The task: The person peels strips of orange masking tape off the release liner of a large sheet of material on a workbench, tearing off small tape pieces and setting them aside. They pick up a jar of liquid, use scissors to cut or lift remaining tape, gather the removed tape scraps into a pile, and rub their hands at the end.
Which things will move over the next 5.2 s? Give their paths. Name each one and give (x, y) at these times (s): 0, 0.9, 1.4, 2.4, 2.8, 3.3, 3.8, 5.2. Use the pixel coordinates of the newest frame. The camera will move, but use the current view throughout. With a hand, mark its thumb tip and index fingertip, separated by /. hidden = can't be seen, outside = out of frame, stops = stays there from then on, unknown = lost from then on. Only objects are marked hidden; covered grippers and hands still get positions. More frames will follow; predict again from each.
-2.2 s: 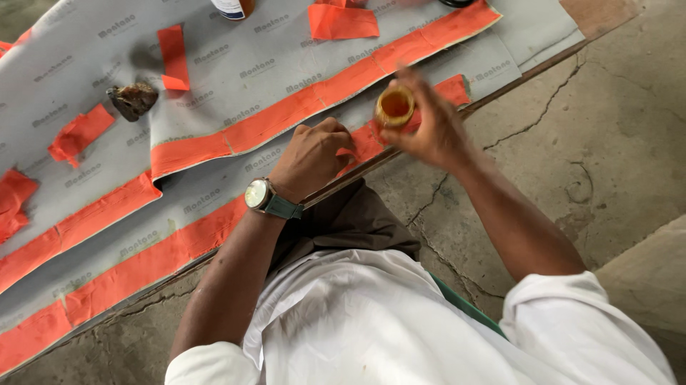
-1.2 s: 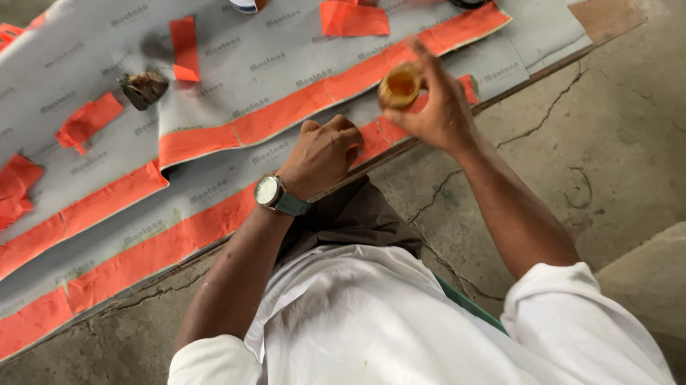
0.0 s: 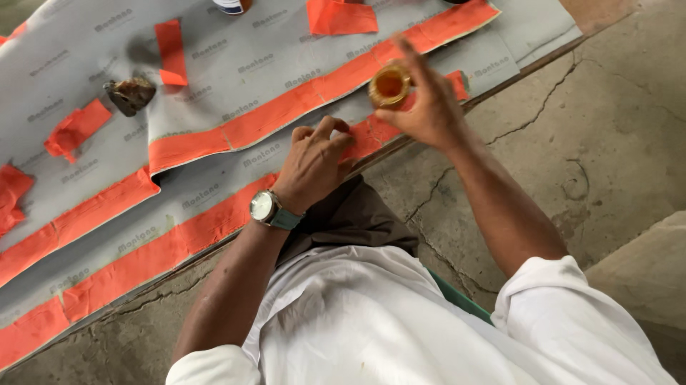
small glass jar of amber glue: (390, 86) (474, 53) (425, 45) (297, 63) (244, 70) stops
black-handled scissors: outside outside outside outside outside outside outside (445, 38)
long orange tape strip: (342, 15) (342, 15) (342, 15) (342, 15) (342, 15) outside outside (399, 31)
left hand: (353, 166)/(352, 142) (378, 162)/(377, 147) (382, 161)/(382, 143) (331, 64)/(326, 43) (353, 26)/(353, 24) (393, 6)/outside unknown
right hand: (372, 119)/(401, 35) (444, 75)/(504, 3) (404, 73)/outside outside outside (445, 5)/outside outside (450, 62)/(402, 67)

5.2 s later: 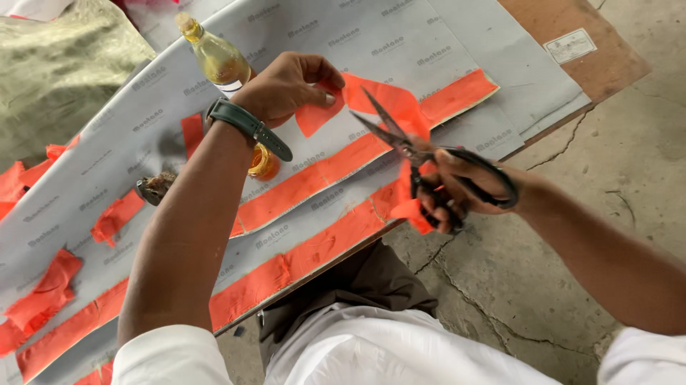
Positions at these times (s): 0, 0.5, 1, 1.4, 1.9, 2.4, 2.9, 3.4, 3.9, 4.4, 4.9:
black-handled scissors: (427, 160) (401, 128) (381, 57) (368, 53) outside (371, 67) stops
long orange tape strip: (397, 115) (379, 157) (348, 100) (331, 97) (391, 45) (380, 33) (388, 35) stops
short orange tape piece: hidden hidden hidden hidden (307, 50) (335, 20) (371, 13) (466, 112) (485, 147) (486, 147) (434, 143)
left hand: (332, 101)/(339, 88) (331, 90)/(337, 74) (296, 41)/(293, 12) (292, 49)/(296, 8) (318, 68)/(323, 26) (358, 54)/(340, 29) (382, 18)/(373, 13) (473, 126)/(489, 62) (462, 152)/(453, 115) (469, 148)/(461, 116) (404, 163)/(397, 132)
right hand: (448, 148)/(405, 140) (415, 121)/(392, 87) (370, 65)/outside (381, 62)/outside (376, 5)/outside (387, 67)/outside (500, 19)/outside (504, 92)/(548, 29) (509, 140)/(593, 72) (509, 138)/(586, 74) (469, 128)/(520, 35)

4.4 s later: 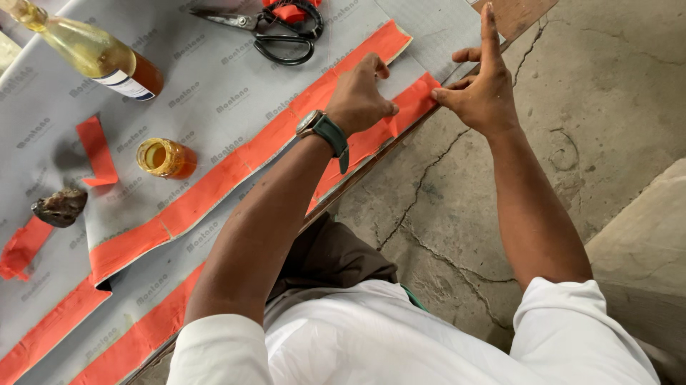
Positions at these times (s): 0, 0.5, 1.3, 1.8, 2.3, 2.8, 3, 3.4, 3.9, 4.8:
black-handled scissors: (272, 28) (272, 28) (272, 28) outside (315, 12) stops
short orange tape piece: (413, 103) (352, 106) (250, 150) (261, 101) (274, 108) (279, 137) (252, 165) (206, 245) (202, 237) (365, 78)
left hand: (396, 107)/(383, 75) (325, 133)/(311, 100) (247, 168)/(258, 116) (241, 110)/(243, 93) (248, 121)/(251, 85) (264, 170)/(201, 93) (255, 173)/(204, 130) (199, 229)/(190, 225) (193, 227)/(184, 228) (374, 101)/(373, 71)
right hand: (435, 90)/(494, 11) (385, 85)/outside (308, 42)/outside (328, 22)/outside (306, 48)/(294, 43) (279, 144)/(262, 43) (259, 141)/(236, 37) (222, 119)/(188, 132) (232, 122)/(184, 133) (442, 164)/(449, 96)

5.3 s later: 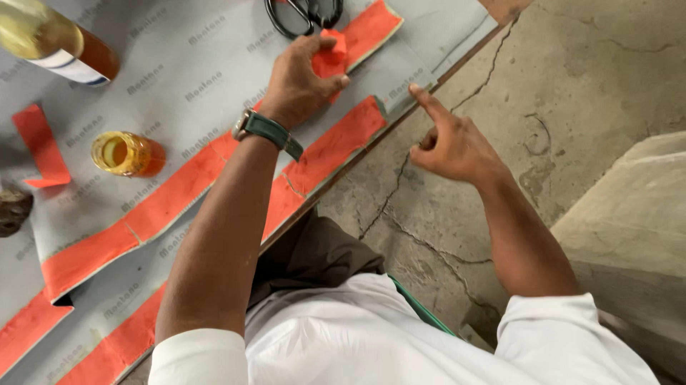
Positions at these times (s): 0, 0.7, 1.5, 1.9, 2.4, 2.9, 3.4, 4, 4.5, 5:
short orange tape piece: (330, 58) (340, 56) (326, 45) (334, 36) (334, 43) (322, 50) (323, 49) (329, 50) (329, 35) (327, 40)
left hand: (345, 79)/(331, 40) (348, 91)/(339, 38) (319, 4)/(333, 6) (332, 4)/(343, 4) (358, 62)/(334, 32) (348, 72)/(321, 37) (345, 72)/(320, 38) (348, 65)/(328, 34) (351, 27)/outside (347, 34)/(329, 11)
right hand: (409, 173)/(395, 102) (453, 99)/(421, 62) (194, 111)/(161, 126) (203, 108)/(157, 127) (486, 27)/(433, 14) (473, 79)/(426, 75) (443, 109)/(399, 91) (469, 102)/(432, 84) (209, 108)/(155, 116) (194, 114)/(161, 129)

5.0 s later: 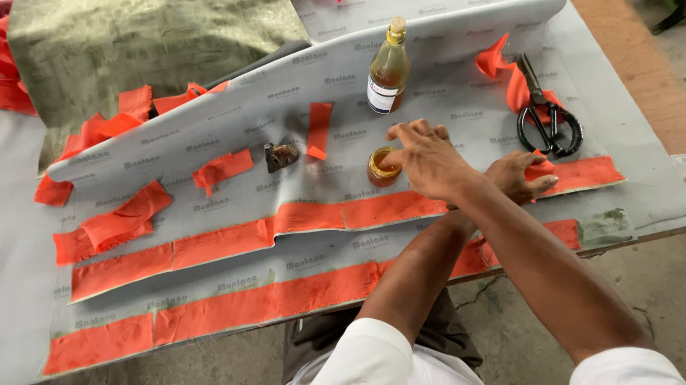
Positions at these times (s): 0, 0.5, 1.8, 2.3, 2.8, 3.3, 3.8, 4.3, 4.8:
black-handled scissors: (543, 110) (543, 110) (543, 110) (543, 110) (543, 110) (543, 110) (543, 110) (543, 110) (530, 103)
short orange tape piece: (540, 169) hidden (520, 177) (518, 174) (519, 171) (505, 163) (506, 198) (492, 214) (467, 179)
left hand: (569, 175)/(551, 150) (557, 183)/(543, 152) (530, 193)/(523, 168) (528, 188)/(520, 165) (525, 182)/(516, 158) (515, 178)/(513, 154) (508, 203)/(513, 188) (497, 207)/(493, 201) (460, 196)/(468, 183)
right hand: (416, 168)/(385, 166) (501, 187)/(468, 170) (579, 286)/(591, 226) (592, 282)/(576, 230) (606, 285)/(583, 238) (590, 288)/(593, 235) (583, 296)/(574, 242) (601, 252)/(614, 212) (527, 126)/(559, 69)

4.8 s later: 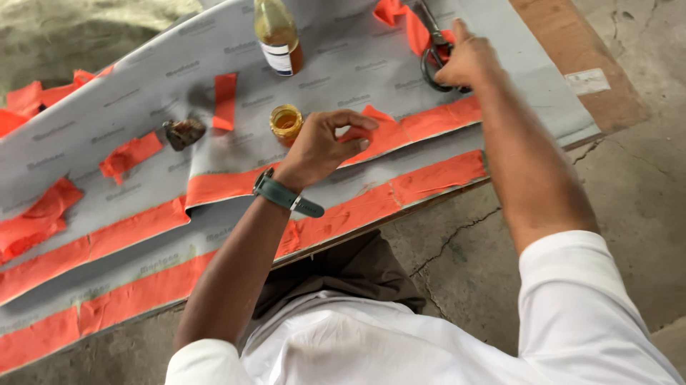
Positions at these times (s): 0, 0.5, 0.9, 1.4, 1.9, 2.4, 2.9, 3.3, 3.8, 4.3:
black-handled scissors: (437, 48) (487, 64) (464, 111) (464, 97) (450, 36) (403, 56) stops
long orange tape strip: (416, 32) (433, 39) (429, 87) (434, 85) (433, 76) (455, 61) stops
short orange tape piece: (370, 126) (375, 100) (390, 66) (398, 66) (387, 76) (428, 89) (511, 139) (503, 155) (498, 163) (498, 163)
left hand: (367, 144)/(372, 130) (372, 112)/(382, 97) (393, 64)/(409, 40) (398, 74)/(421, 47) (388, 87)/(409, 60) (424, 114)/(447, 76) (506, 154)/(520, 103) (489, 165)/(478, 133) (481, 176)/(473, 143) (480, 173)/(471, 143)
right hand: (439, 72)/(459, 11) (495, 76)/(484, 38) (477, 131)/(452, 76) (475, 120)/(457, 58) (430, 50)/outside (471, 56)/outside (540, 138)/(566, 87) (526, 156)/(561, 116) (518, 164)/(555, 126) (513, 165)/(555, 125)

